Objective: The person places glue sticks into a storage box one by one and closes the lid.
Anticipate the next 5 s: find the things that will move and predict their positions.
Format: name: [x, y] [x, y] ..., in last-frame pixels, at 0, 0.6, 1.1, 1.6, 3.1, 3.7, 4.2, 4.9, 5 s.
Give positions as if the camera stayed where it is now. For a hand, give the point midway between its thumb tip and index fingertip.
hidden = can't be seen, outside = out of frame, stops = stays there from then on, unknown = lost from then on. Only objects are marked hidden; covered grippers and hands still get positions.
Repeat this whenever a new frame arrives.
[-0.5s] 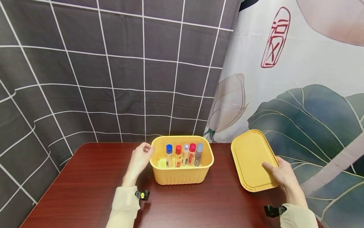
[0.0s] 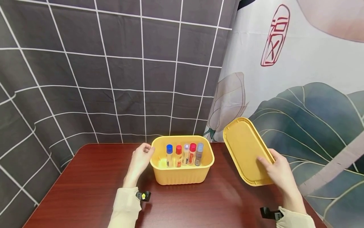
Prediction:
yellow plastic box lid: [250, 152] [235, 141] [223, 134] [207, 131] [191, 139] [189, 135] [187, 136] stops
left hand: [155, 149] [155, 148] [155, 148] [155, 148] [166, 130] [162, 126] [159, 126] stops
right hand: [263, 156] [249, 152] [241, 148] [229, 143] [212, 148] [207, 152] [225, 132] [223, 134] [221, 136]

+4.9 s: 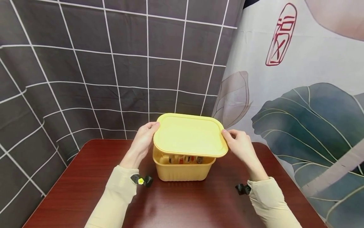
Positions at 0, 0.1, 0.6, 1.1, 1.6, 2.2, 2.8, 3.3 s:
yellow plastic box lid: [191, 135] [190, 135] [187, 138] [185, 143] [185, 146] stops
left hand: [162, 124] [162, 125] [160, 128] [159, 133] [158, 140] [157, 145] stops
right hand: [226, 133] [223, 135] [219, 137] [217, 139] [215, 143] stops

